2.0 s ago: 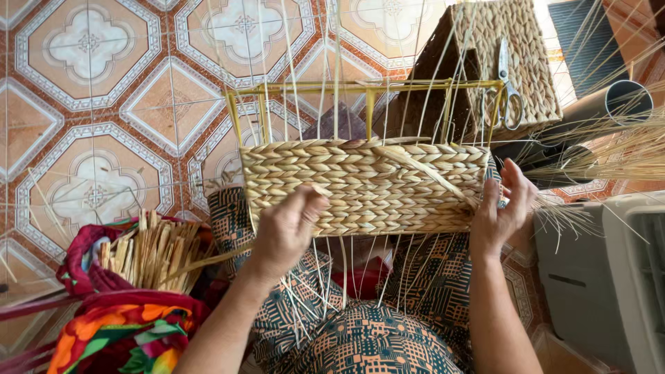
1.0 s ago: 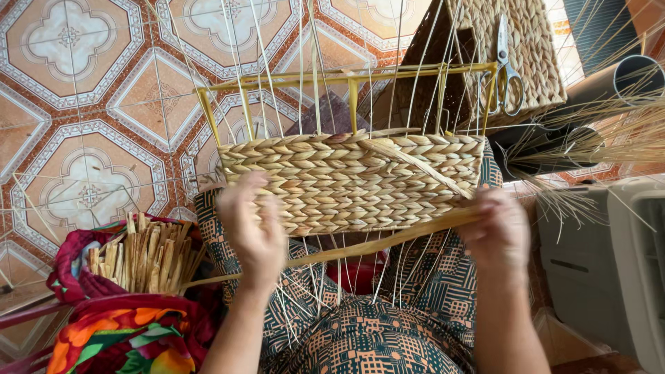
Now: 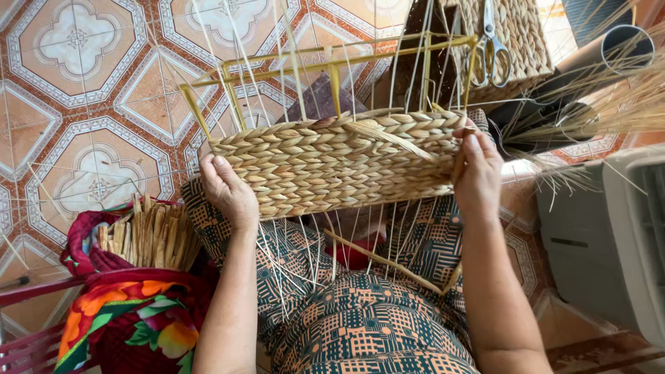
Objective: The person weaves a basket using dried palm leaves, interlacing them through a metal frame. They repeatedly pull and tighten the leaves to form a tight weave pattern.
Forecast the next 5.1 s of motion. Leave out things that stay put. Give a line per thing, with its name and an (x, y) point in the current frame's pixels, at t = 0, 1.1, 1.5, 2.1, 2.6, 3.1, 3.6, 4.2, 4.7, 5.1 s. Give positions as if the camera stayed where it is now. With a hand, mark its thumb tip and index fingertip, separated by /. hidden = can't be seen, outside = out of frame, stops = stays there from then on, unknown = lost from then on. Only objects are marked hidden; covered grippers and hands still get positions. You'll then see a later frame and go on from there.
woven basket on metal frame: (338, 158) (367, 140) (376, 128) (357, 130) (344, 110) (344, 103) (405, 52) (405, 78) (410, 78) (414, 70)
long dried palm leaf strip: (410, 275) (447, 275) (464, 282) (455, 285) (451, 269) (509, 266) (422, 207) (285, 113) (319, 136) (463, 45)
left hand: (217, 157)/(221, 157) (225, 140)/(233, 145) (230, 126)/(233, 133) (219, 127)/(216, 130) (198, 108)/(195, 111) (207, 102)/(190, 93) (365, 31)/(365, 20) (427, 36)/(423, 15) (431, 32)/(427, 14) (448, 3)/outside
right hand: (473, 137)/(462, 136) (519, 127)/(502, 123) (535, 118)/(518, 112) (515, 127)/(505, 118) (506, 105)/(496, 94) outside unknown

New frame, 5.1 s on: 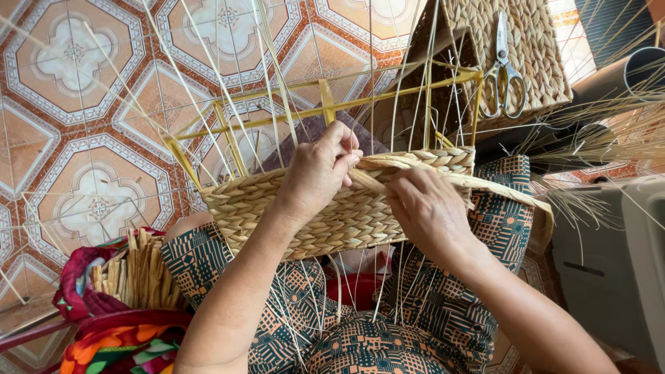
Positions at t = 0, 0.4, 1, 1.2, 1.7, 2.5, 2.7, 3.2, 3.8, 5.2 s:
woven basket on metal frame: (338, 197) (335, 194) (333, 191) (332, 189) (334, 184) (329, 193) (329, 192) (324, 191) (325, 186) (323, 179)
long dried palm leaf strip: (369, 182) (381, 183) (368, 190) (378, 197) (485, 117) (427, 79) (438, 148) (423, 144) (501, 142) (521, 167)
left hand: (357, 154)/(351, 148) (361, 152)/(355, 146) (357, 149)/(350, 147) (356, 148)/(351, 145) (372, 155)/(369, 147) (354, 146)/(356, 147) (370, 146)/(370, 145) (333, 135)/(331, 128) (380, 141)/(373, 143) (352, 125)/(361, 114)
right hand: (387, 195)/(394, 187) (406, 200)/(404, 190) (387, 207)/(383, 201) (415, 222)/(400, 198) (558, 90)/(558, 78) (418, 127)/(407, 128) (416, 152)/(409, 134) (423, 158)/(437, 141) (390, 142)/(393, 138) (432, 134)/(447, 130)

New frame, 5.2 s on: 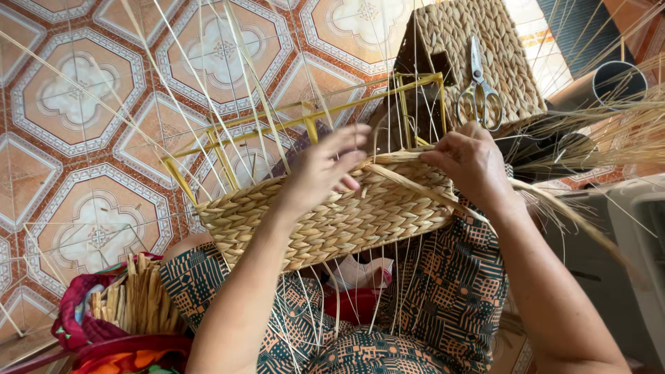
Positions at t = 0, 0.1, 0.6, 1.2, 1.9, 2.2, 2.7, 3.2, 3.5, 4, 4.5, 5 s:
woven basket on metal frame: (324, 203) (325, 204) (327, 211) (315, 215) (313, 226) (314, 221) stops
long dried palm leaf strip: (509, 185) (488, 184) (522, 197) (506, 183) (452, 181) (415, 175) (416, 197) (422, 193) (417, 189) (543, 173) (532, 146) (523, 197)
left hand: (350, 153)/(358, 142) (292, 166)/(289, 149) (215, 225)/(215, 219) (201, 224)/(203, 217) (370, 174)/(366, 171) (381, 174)/(375, 175) (371, 171)/(373, 168) (382, 167)/(385, 165) (363, 167)/(359, 160) (400, 174)/(397, 177) (379, 164)/(381, 164) (398, 167)/(406, 166)
right hand: (425, 157)/(438, 153) (432, 159)/(441, 155) (443, 169)/(450, 164) (446, 175)/(443, 163) (435, 215)/(428, 202) (435, 158)/(433, 153) (422, 149)/(411, 149) (444, 176)/(446, 164) (445, 182)/(450, 169) (465, 169)/(469, 159) (420, 143)/(413, 141) (455, 176)/(457, 151)

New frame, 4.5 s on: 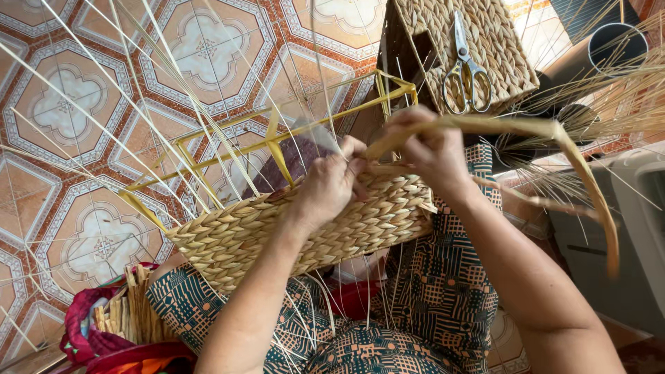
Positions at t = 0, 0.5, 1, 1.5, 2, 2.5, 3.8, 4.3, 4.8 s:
woven basket on metal frame: (301, 213) (303, 216) (300, 218) (299, 218) (297, 218) (296, 217) (292, 224) (286, 227) (279, 231)
long dried palm leaf strip: (509, 127) (504, 178) (452, 174) (432, 166) (491, 181) (437, 188) (492, 182) (500, 144) (428, 170)
left hand: (362, 157)/(364, 157) (379, 158)/(388, 156) (374, 149)/(385, 150) (377, 177)/(375, 146) (375, 156)/(372, 153) (386, 156)/(390, 155) (379, 164)/(377, 159) (383, 162)/(386, 160) (356, 158)/(358, 151)
right hand: (398, 133)/(392, 131) (436, 163)/(437, 138) (451, 180)/(448, 170) (439, 196)/(441, 183) (394, 148)/(390, 132) (430, 153)/(435, 131) (405, 130)/(405, 129) (430, 157)/(427, 129) (429, 169)/(435, 160)

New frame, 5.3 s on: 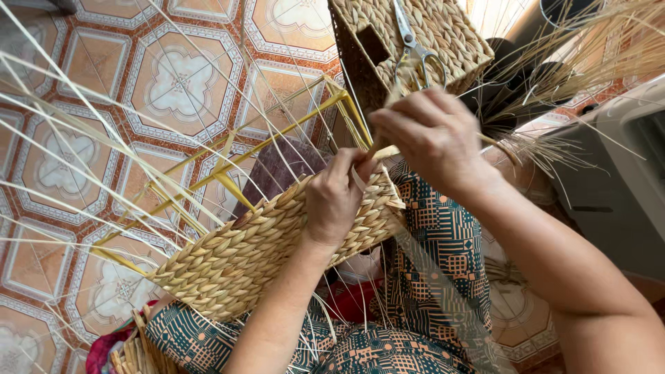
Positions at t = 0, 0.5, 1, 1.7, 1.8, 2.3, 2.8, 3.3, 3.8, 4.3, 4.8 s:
woven basket on metal frame: (275, 234) (276, 238) (273, 236) (266, 239) (267, 237) (264, 222) stops
long dried palm leaf strip: (457, 140) (377, 167) (378, 167) (373, 167) (375, 165) (391, 151) stops
thin pale reed stick: hidden hidden hidden hidden hidden hidden hidden hidden (600, 147) (437, 248) (408, 244)
left hand: (371, 159)/(361, 154) (349, 159)/(334, 150) (344, 146)/(346, 147) (331, 140)/(340, 133) (328, 143)/(336, 134) (278, 203)/(277, 184) (266, 240)/(270, 230) (267, 245)/(271, 234) (275, 246)/(278, 233) (409, 284)/(417, 260) (264, 286)/(284, 282)
right hand: (380, 126)/(380, 114) (378, 152)/(369, 152) (366, 133)/(349, 116) (363, 121)/(354, 119) (374, 104)/(366, 108) (539, 133)/(531, 121) (520, 196)/(512, 190) (590, 162)/(606, 152) (658, 173)/(663, 168) (410, 352)/(407, 337) (444, 215)/(422, 203)

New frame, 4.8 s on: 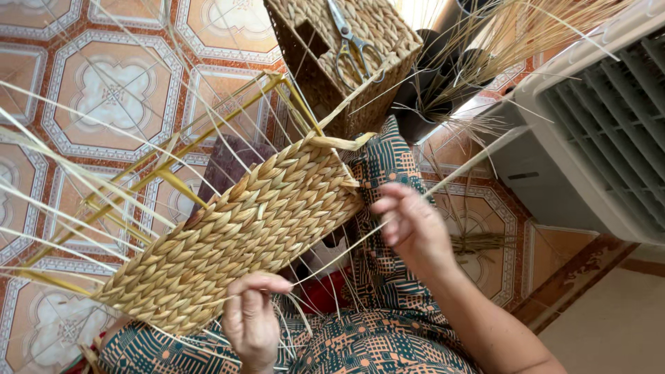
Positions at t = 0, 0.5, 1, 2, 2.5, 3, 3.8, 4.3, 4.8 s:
woven basket on metal frame: (229, 229) (229, 229) (229, 229) (229, 229) (229, 229) (248, 217) stops
long dried palm leaf strip: (346, 143) (346, 143) (346, 143) (346, 143) (346, 143) (345, 137) (347, 131) (387, 66) (367, 69)
thin pale reed stick: (379, 229) (306, 234) (314, 274) (453, 117) (374, 115) (375, 101) hidden hidden hidden
left hand: (247, 290)/(267, 283) (279, 237)/(297, 224) (250, 231)/(270, 217) (288, 163)/(290, 149) (312, 140)/(318, 130) (330, 115)/(346, 87) (338, 116)/(328, 115) (329, 126)/(322, 120) (314, 112)/(308, 108)
right hand: (407, 199)/(386, 191) (334, 271)/(322, 275) (332, 292)/(337, 293) (591, 114)/(576, 122) (415, 92)/(413, 99) (342, 117)/(343, 113) (351, 137)/(346, 127) (329, 115)/(328, 103) (338, 127)/(321, 106)

